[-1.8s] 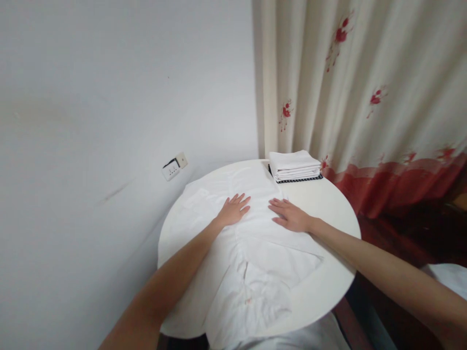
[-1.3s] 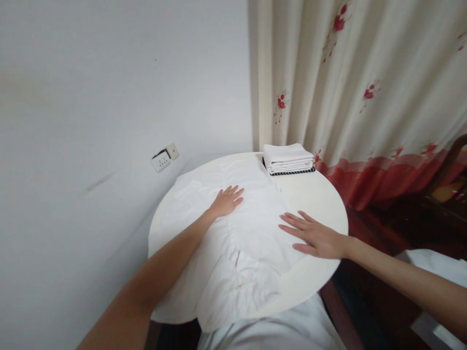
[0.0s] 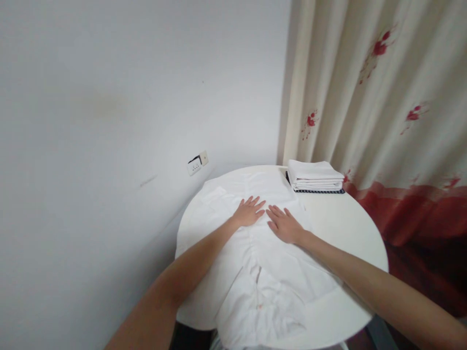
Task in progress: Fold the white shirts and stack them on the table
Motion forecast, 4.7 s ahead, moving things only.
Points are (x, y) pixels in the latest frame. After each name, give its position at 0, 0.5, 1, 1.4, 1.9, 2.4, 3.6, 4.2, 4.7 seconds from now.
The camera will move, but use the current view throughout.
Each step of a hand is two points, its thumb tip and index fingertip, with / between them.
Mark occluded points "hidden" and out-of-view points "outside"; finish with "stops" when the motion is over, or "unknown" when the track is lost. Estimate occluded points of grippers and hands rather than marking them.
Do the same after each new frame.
white shirt: (254, 245) (254, 245) (254, 245) (254, 245) (254, 245) (253, 245) (247, 253) (254, 240) (252, 243)
left hand: (263, 210)/(264, 200) (255, 211)/(257, 201) (229, 194)/(227, 188) (268, 220)/(269, 208) (229, 197)/(229, 191) (196, 217)/(199, 211) (182, 221)/(181, 220) (220, 220)/(219, 219) (187, 211)/(189, 212)
right hand: (271, 219)/(269, 206) (279, 220)/(278, 209) (302, 218)/(303, 207) (280, 233)/(278, 218) (285, 233)/(285, 218) (287, 234)/(286, 220) (287, 233)/(285, 222) (193, 262)/(194, 242) (209, 254)/(209, 257)

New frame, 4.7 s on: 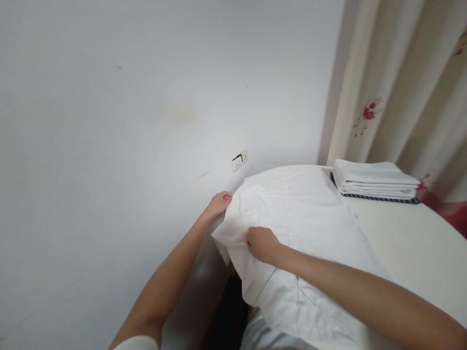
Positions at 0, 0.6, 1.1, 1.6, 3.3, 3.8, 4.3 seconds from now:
white shirt: (293, 238) (296, 242) (291, 250) (295, 244) (296, 242) stops
left hand: (233, 201)/(234, 201) (212, 224)/(221, 228) (248, 191)/(250, 182) (287, 233)/(298, 216) (259, 268)/(277, 257) (256, 236)/(262, 232) (256, 211)/(259, 210)
right hand: (251, 240)/(251, 243) (251, 242)/(251, 245) (267, 206)/(264, 200) (296, 196)/(299, 194) (323, 173)/(328, 170) (324, 188)/(325, 184) unknown

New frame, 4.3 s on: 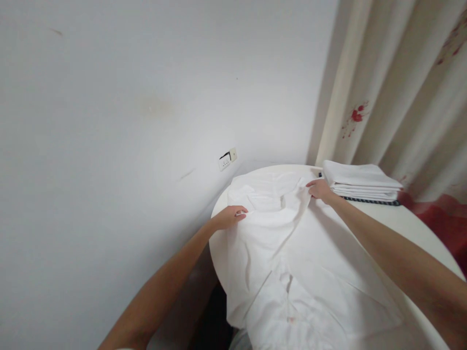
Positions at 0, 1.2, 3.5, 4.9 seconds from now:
left hand: (244, 215)/(247, 214) (237, 272)/(249, 265) (220, 293)/(231, 284) (224, 292)/(228, 291)

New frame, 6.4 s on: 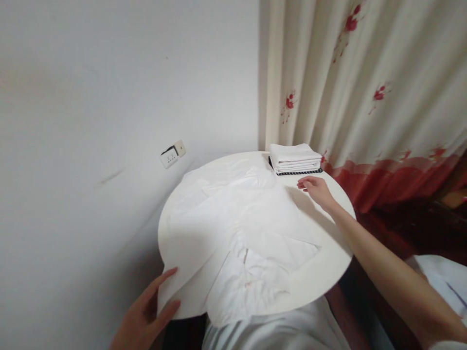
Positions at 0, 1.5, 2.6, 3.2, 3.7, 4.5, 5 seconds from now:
right hand: (302, 182)/(298, 183) (282, 216)/(275, 204) (283, 215)/(277, 204) (282, 215)/(276, 204) (269, 205)/(261, 197) unknown

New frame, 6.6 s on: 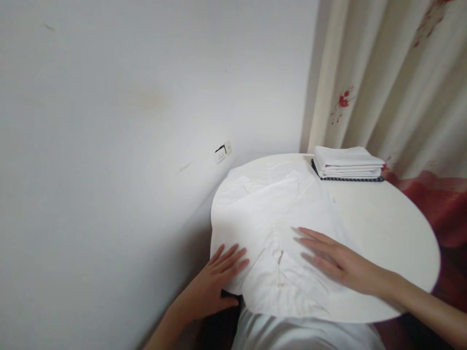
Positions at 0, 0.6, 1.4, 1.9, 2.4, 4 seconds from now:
left hand: (232, 293)/(249, 260) (214, 276)/(227, 266) (205, 274)/(212, 271) (207, 275)/(213, 270) (213, 274)/(213, 271) (217, 254)/(208, 236)
right hand: (316, 264)/(299, 242) (335, 295)/(311, 271) (373, 274)/(358, 261) (378, 274)/(366, 267) (378, 279)/(368, 273) (376, 284)/(369, 274)

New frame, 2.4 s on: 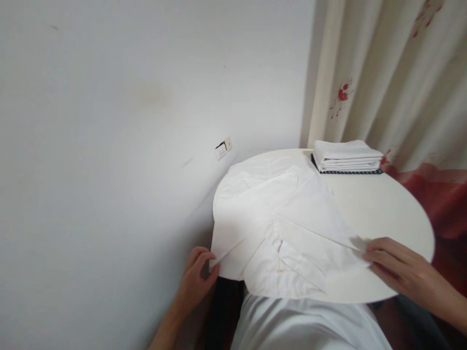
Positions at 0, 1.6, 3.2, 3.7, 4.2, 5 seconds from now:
left hand: (216, 262)/(216, 259) (219, 244)/(211, 228) (258, 207)/(258, 196) (256, 206)/(259, 197) (254, 206)/(255, 196) (246, 256)/(255, 229)

